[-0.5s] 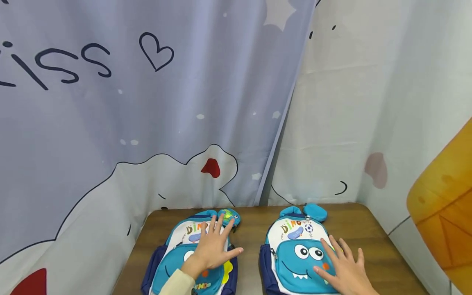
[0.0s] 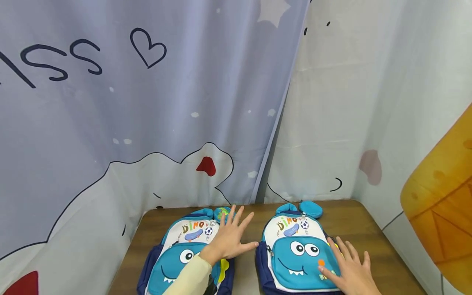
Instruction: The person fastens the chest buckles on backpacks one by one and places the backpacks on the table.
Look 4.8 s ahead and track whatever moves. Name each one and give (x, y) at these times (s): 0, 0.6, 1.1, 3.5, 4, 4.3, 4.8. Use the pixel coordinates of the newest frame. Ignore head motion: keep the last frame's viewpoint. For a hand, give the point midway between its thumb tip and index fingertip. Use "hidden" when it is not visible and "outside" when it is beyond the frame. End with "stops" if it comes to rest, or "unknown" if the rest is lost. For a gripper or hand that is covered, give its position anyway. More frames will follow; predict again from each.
blue dinosaur backpack: (296, 252) (296, 252) (296, 252) (304, 247) (303, 249) (301, 248) (306, 248)
left hand: (253, 226) (275, 230) (291, 229) (315, 233) (312, 232) (311, 233) (313, 228)
right hand: (319, 251) (326, 254) (335, 260) unknown

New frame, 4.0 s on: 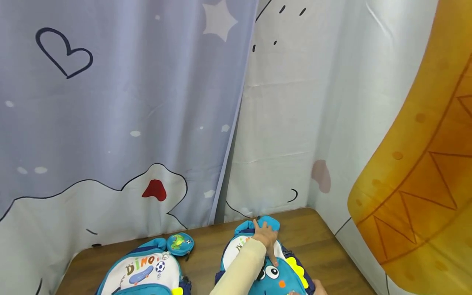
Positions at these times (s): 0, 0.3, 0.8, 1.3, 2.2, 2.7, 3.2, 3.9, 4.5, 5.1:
blue dinosaur backpack: (266, 269) (265, 267) (270, 267) (267, 264) (265, 269) (263, 266) (255, 262) (256, 271) stops
left hand: (275, 247) (274, 247) (275, 242) (273, 234) (264, 224) (253, 224) (240, 228) (231, 248) (221, 250) (219, 253)

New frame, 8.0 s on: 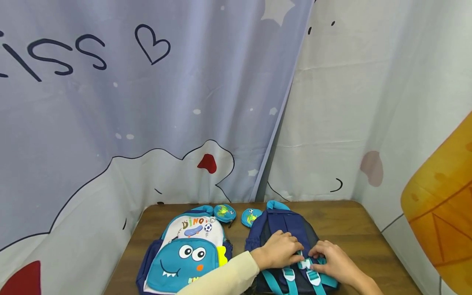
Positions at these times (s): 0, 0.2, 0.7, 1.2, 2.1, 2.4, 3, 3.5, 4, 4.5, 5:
left hand: (300, 253) (297, 255) (286, 253) (282, 254) (283, 253) (283, 252) (284, 253) (284, 254) (286, 254) (285, 255) (278, 253)
right hand: (304, 260) (304, 261) (299, 264) (296, 266) (295, 253) (297, 253) (295, 253) (292, 253) (291, 254) (289, 256) (287, 254)

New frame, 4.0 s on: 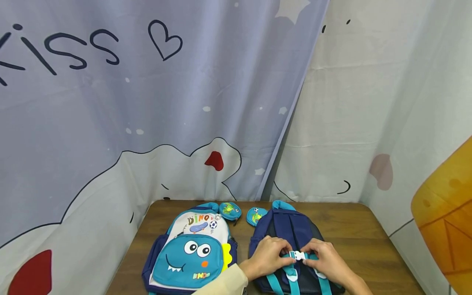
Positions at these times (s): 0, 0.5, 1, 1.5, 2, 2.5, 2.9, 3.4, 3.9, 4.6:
left hand: (290, 254) (290, 255) (283, 253) (268, 246) (256, 241) (239, 236) (229, 232) (226, 235) (220, 234) (223, 232)
right hand: (296, 255) (294, 256) (292, 254) (271, 247) (256, 248) (245, 253) (236, 261) (226, 260) (227, 262) (223, 266)

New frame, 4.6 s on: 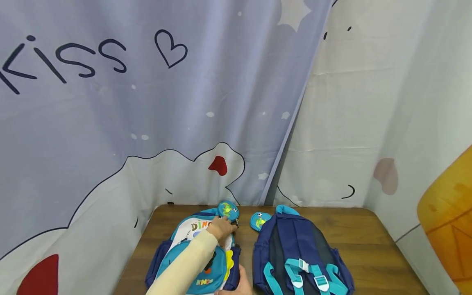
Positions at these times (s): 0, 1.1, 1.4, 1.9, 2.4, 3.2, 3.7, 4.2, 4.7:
blue dinosaur backpack: (196, 252) (199, 252) (199, 251) (203, 248) (205, 248) (216, 243) (220, 241) (211, 242) (205, 246)
left hand: (226, 237) (226, 228) (227, 229) (226, 219) (225, 212) (217, 200) (209, 198) (201, 201) (190, 203)
right hand: (226, 271) (219, 262) (218, 262) (219, 256) (215, 250) (209, 246) (201, 245) (182, 253) (170, 263)

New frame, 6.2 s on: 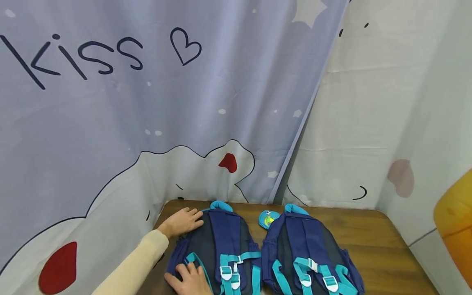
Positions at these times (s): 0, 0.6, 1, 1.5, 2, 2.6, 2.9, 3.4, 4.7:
left hand: (194, 222) (190, 230) (191, 229) (213, 233) (227, 241) (235, 262) (232, 260) (220, 260) (215, 259)
right hand: (163, 282) (163, 289) outside (207, 280) (230, 264) (241, 265) (241, 267) (230, 266) (222, 270)

